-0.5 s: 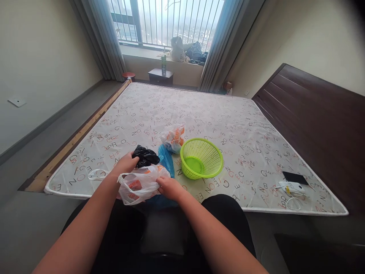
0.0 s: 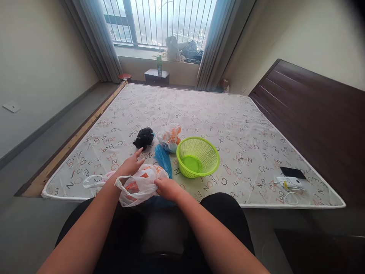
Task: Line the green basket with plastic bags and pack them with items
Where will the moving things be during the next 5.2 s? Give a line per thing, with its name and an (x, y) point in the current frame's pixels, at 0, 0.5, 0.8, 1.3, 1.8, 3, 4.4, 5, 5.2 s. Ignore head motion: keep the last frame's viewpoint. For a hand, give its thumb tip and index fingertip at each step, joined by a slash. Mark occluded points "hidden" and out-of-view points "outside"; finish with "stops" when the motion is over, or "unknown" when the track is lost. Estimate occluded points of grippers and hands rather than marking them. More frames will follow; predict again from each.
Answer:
white plastic bag with orange print: (140, 185) (138, 183) (141, 159) (141, 150) (142, 151) (138, 149) stops
blue drawstring plastic bag: (164, 167) (164, 167) (164, 167) (164, 167) (164, 167) (159, 188) (157, 183) (156, 177) (153, 180)
left hand: (144, 161)/(142, 150) (138, 164)/(138, 163) (128, 154)/(130, 147) (141, 161)/(138, 152) (143, 163)/(143, 163) (152, 186)/(153, 185) (161, 171)/(161, 165) (155, 165)/(155, 162) (154, 167)/(152, 166)
right hand: (157, 189)/(154, 187) (159, 182)/(155, 182) (158, 178)/(154, 171) (157, 183)/(155, 169) (158, 190)/(157, 184) (163, 196)/(166, 189) (165, 165)/(165, 159) (162, 165)/(164, 168) (159, 171)/(160, 167)

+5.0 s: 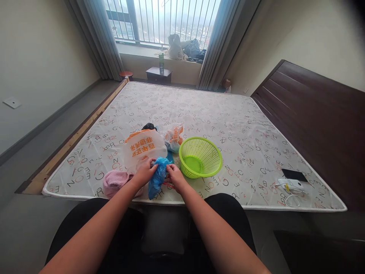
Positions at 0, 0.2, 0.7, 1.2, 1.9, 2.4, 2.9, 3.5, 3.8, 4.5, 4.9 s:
blue drawstring plastic bag: (158, 177) (156, 180) (160, 181) (160, 175) (159, 178) (162, 179) (152, 169) (155, 178) (156, 179) (165, 177) (165, 175)
left hand: (158, 165)/(157, 162) (157, 167)/(155, 166) (164, 169)/(164, 166) (158, 164)/(160, 166) (159, 166)/(158, 156) (155, 174)/(158, 157) unknown
right hand: (165, 165)/(166, 168) (162, 171)/(162, 167) (164, 174)/(163, 159) (161, 174)/(167, 163) (169, 169)/(169, 167) (172, 165)/(173, 161) (175, 165)/(174, 160) (159, 176)/(161, 166) (155, 182)/(157, 174) (173, 163)/(171, 169) (171, 164)/(172, 169)

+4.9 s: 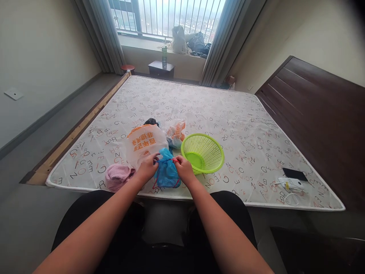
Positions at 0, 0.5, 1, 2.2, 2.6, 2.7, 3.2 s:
blue drawstring plastic bag: (167, 170) (168, 168) (163, 159) (163, 170) (168, 166) stops
left hand: (155, 163)/(160, 156) (166, 169)/(162, 151) (143, 153)/(142, 145) (147, 157)/(150, 151) (140, 153)/(145, 147) (140, 153)/(144, 148) (150, 157)/(152, 149)
right hand: (173, 159)/(174, 164) (173, 159)/(172, 164) (191, 158)/(190, 160) (190, 153)/(190, 154) (202, 150)/(204, 150) stops

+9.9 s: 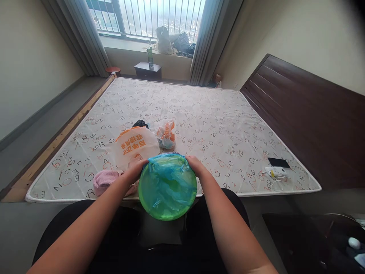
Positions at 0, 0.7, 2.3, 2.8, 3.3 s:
blue drawstring plastic bag: (168, 183) (170, 184) (158, 184) (153, 197) (158, 191)
green plastic basket: (168, 186) (170, 187) (157, 185) (152, 196) (157, 190)
left hand: (151, 161)/(155, 160) (155, 160)/(156, 164) (166, 194)/(164, 188) (169, 181)/(173, 178) (165, 187)/(165, 185)

